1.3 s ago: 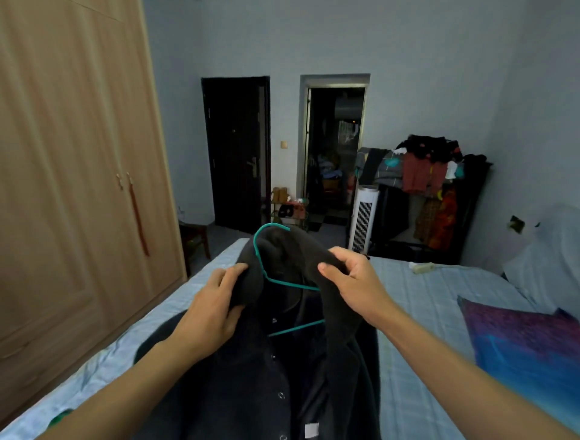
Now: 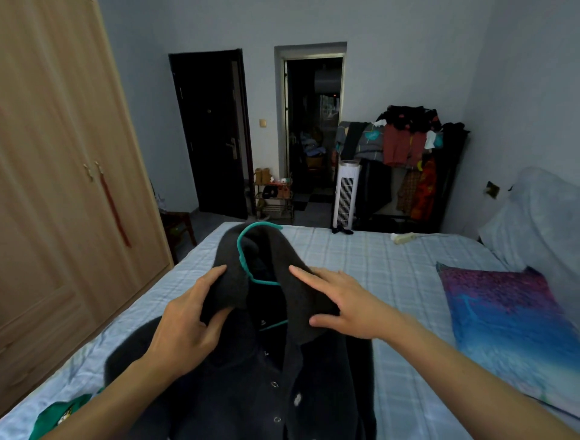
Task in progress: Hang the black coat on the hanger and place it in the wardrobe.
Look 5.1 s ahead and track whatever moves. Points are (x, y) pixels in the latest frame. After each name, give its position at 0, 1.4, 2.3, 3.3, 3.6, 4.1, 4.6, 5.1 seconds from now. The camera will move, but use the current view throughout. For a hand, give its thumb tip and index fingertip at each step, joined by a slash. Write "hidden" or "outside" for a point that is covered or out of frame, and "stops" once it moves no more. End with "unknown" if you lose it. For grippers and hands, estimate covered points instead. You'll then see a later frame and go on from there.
black coat: (258, 363) (254, 376) (260, 372) (219, 395) (175, 406) hidden hidden hidden
teal clothes hanger: (252, 277) (254, 284) (279, 262) (246, 247) (171, 190) hidden hidden hidden
left hand: (233, 312)/(227, 266) (241, 312)/(243, 294) (218, 309)/(231, 261) (161, 301)/(175, 256) (35, 287)/(54, 206) unknown
right hand: (308, 319)/(295, 266) (290, 304)/(288, 283) (298, 296)/(302, 273) (270, 285)/(278, 251) (220, 242)/(229, 196) unknown

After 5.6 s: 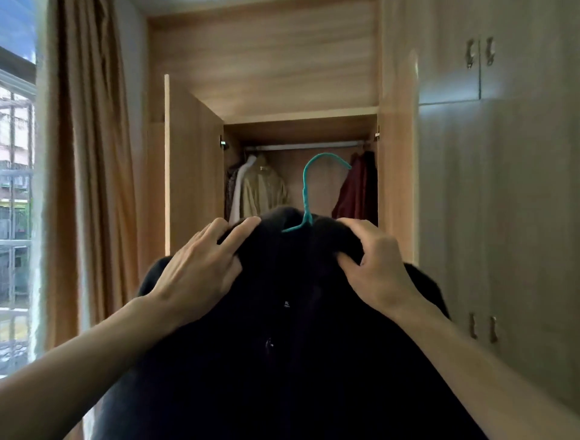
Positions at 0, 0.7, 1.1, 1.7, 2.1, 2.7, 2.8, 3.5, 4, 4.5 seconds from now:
black coat: (285, 345) (272, 284) (283, 269) (288, 229) (279, 214) (269, 197) (267, 193) (261, 187) (253, 202) (255, 215)
teal clothes hanger: (306, 216) (278, 219) (291, 215) (294, 189) (284, 179) (279, 162) (278, 158) (272, 152) (269, 159) (272, 170)
left hand: (240, 254)/(255, 213) (248, 240)/(257, 219) (270, 229)/(279, 215) (280, 198)/(284, 187) (273, 187)/(277, 177) (268, 167)/(273, 159) (267, 162)/(272, 155) (266, 158)/(269, 152) (261, 171)/(264, 161) (265, 190)/(262, 177)
right hand: (333, 252)/(330, 221) (302, 238)/(305, 227) (302, 232)/(306, 223) (302, 199)/(305, 192) (291, 188)/(295, 182) (282, 169)/(286, 165) (281, 164)/(284, 161) (273, 161)/(277, 158) (273, 173)/(275, 166) (273, 185)/(278, 177)

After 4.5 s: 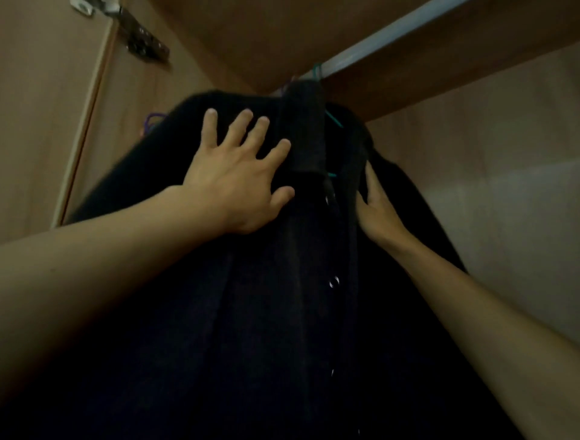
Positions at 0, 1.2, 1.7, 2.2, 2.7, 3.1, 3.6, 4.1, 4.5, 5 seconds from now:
black coat: (272, 299) (300, 376) (295, 369) (308, 402) (292, 384) (291, 400) (263, 426) outside stops
left hand: (296, 183)/(286, 132) outside/(307, 375) (298, 427)/(304, 352) (303, 437)/(312, 359) (298, 437)/(306, 358) outside/(310, 369) outside outside outside unknown
right hand: (347, 178)/(365, 152) (360, 409)/(374, 361) (327, 384)/(337, 345) outside outside outside outside outside outside unknown

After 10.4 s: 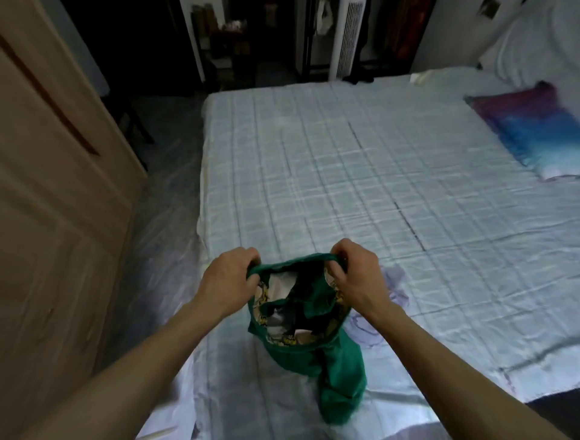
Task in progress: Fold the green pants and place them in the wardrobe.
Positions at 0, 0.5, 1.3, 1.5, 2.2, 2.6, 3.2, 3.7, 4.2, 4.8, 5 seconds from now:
green pants: (308, 331) (330, 252) (394, 199) (392, 217) (357, 185) (350, 170) (348, 199) (345, 235) (338, 235) (327, 218) (320, 215)
left hand: (255, 274)/(257, 268) (290, 68)/(299, 74) (347, 14)/outside (416, 25)/outside outside outside outside (205, 98)/(186, 71) (178, 97)/(210, 99) (79, 45)/(87, 38) (68, 20)/(81, 28)
right hand: (333, 263)/(334, 262) (409, 137)/(426, 137) outside outside (419, 199)/(417, 186) (543, 20)/outside (560, 25)/outside (546, 111)/(523, 85) (558, 17)/outside outside (557, 37)/(506, 31)

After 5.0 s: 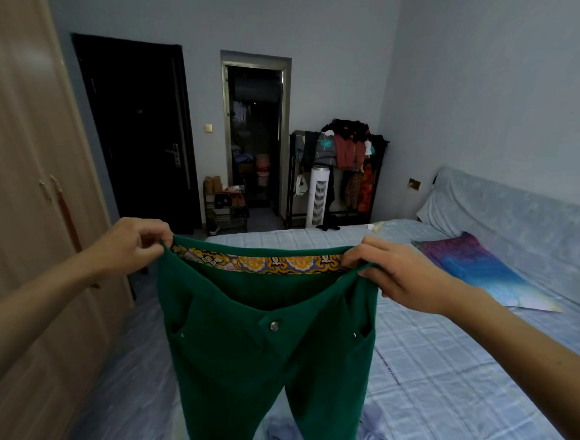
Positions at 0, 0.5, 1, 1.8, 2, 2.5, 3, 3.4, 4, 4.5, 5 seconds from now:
green pants: (274, 345) (284, 339) (301, 360) outside outside (393, 354) (316, 330) (311, 351) (313, 345) (323, 346) (300, 331)
left hand: (161, 247)/(167, 251) (191, 255)/(180, 245) (203, 263)/(213, 264) (316, 282)/(322, 279) (311, 261)/(328, 257) (289, 277)/(292, 270) (266, 285)/(268, 278) (274, 302)/(272, 295) (303, 310)/(302, 307) (331, 312)/(336, 310) (298, 296)/(304, 296)
right hand: (362, 266)/(342, 264) (381, 247)/(391, 244) (411, 271)/(412, 264) outside outside (425, 267)/(429, 264) (347, 278)/(347, 277) (331, 298)/(333, 291) (341, 317)/(345, 313) (337, 322)/(341, 322) (303, 307)/(309, 306)

